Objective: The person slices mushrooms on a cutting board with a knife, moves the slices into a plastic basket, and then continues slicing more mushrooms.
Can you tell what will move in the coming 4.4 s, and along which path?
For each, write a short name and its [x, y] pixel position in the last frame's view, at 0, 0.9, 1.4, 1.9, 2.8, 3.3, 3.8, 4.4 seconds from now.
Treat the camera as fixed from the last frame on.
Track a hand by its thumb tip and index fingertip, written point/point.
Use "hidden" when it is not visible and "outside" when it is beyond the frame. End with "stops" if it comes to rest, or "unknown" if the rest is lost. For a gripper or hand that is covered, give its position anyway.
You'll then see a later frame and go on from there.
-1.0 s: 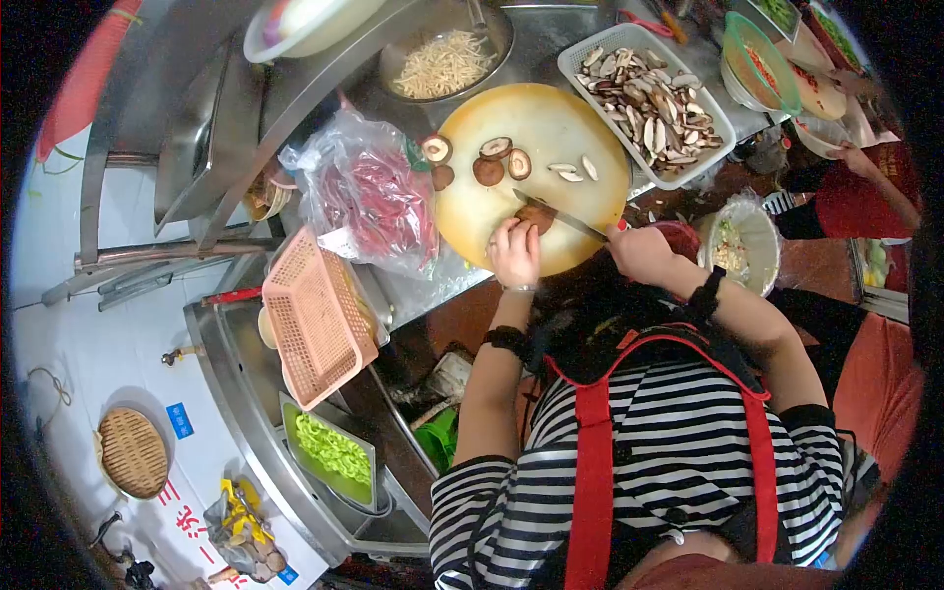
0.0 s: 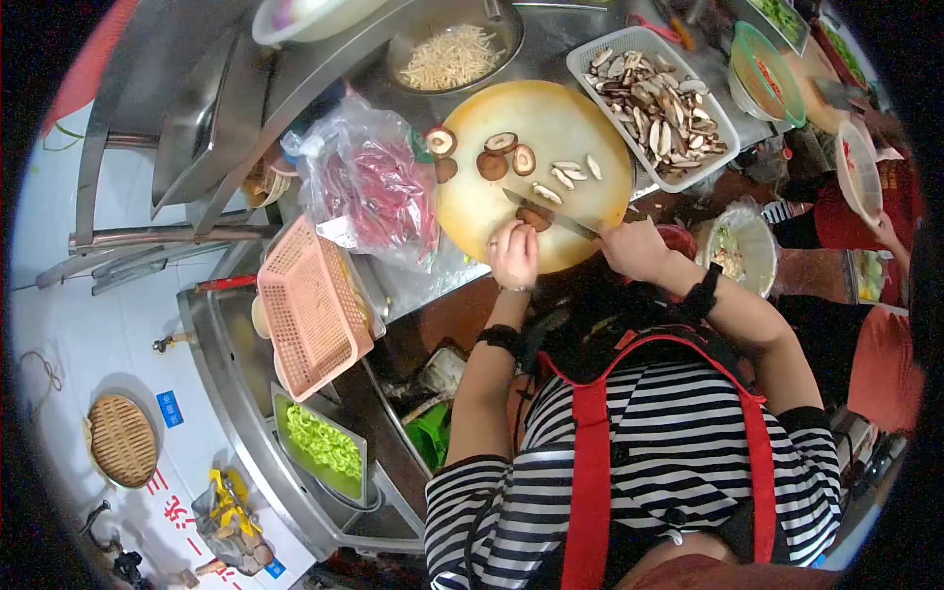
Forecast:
kitchen knife: [558, 218] [546, 227] [567, 238] [591, 196] [567, 199] [570, 202] [565, 212] [564, 217]
brown shiitake mushroom: [533, 217] [529, 220] [553, 189] [575, 163] stops
shiitake mushroom cap: [522, 159] [522, 159] [523, 159] [519, 153] [541, 196] [579, 195] [556, 196] [558, 170]
shiitake mushroom cap: [500, 143] [500, 143] [502, 142] [499, 165] [494, 206] stops
left hand: [532, 231]/[526, 228] [522, 238]/[518, 234] [511, 171]/[510, 148] [510, 168]/[510, 150] [537, 216]/[536, 210] [537, 212]/[536, 209] [534, 217]/[531, 215] [513, 220]/[505, 211]
right hand: [604, 248]/[610, 239] [588, 252]/[598, 242] [612, 262]/[622, 251] [623, 231]/[636, 224] [619, 235]/[620, 226] [621, 243]/[619, 223] [612, 245]/[614, 233] [613, 249]/[618, 241]

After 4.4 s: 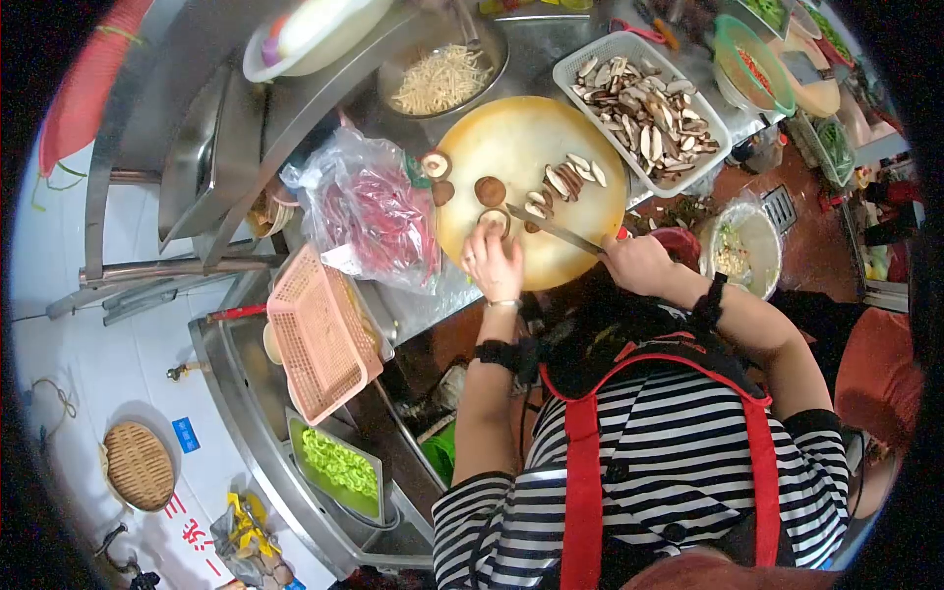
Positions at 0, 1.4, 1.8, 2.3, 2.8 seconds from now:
kitchen knife: [561, 232] [554, 230] [551, 233] [546, 236] [541, 239]
shiitake mushroom cap: [494, 223] [527, 234] stops
left hand: [511, 239]/[502, 231] [524, 246]/[519, 241] [526, 249]/[520, 244] [525, 252]/[521, 250] [518, 254]/[515, 254]
right hand: [610, 260]/[616, 251] [603, 253]/[606, 241] [602, 256]/[605, 246] [588, 259]/[597, 248] [590, 265]/[599, 252]

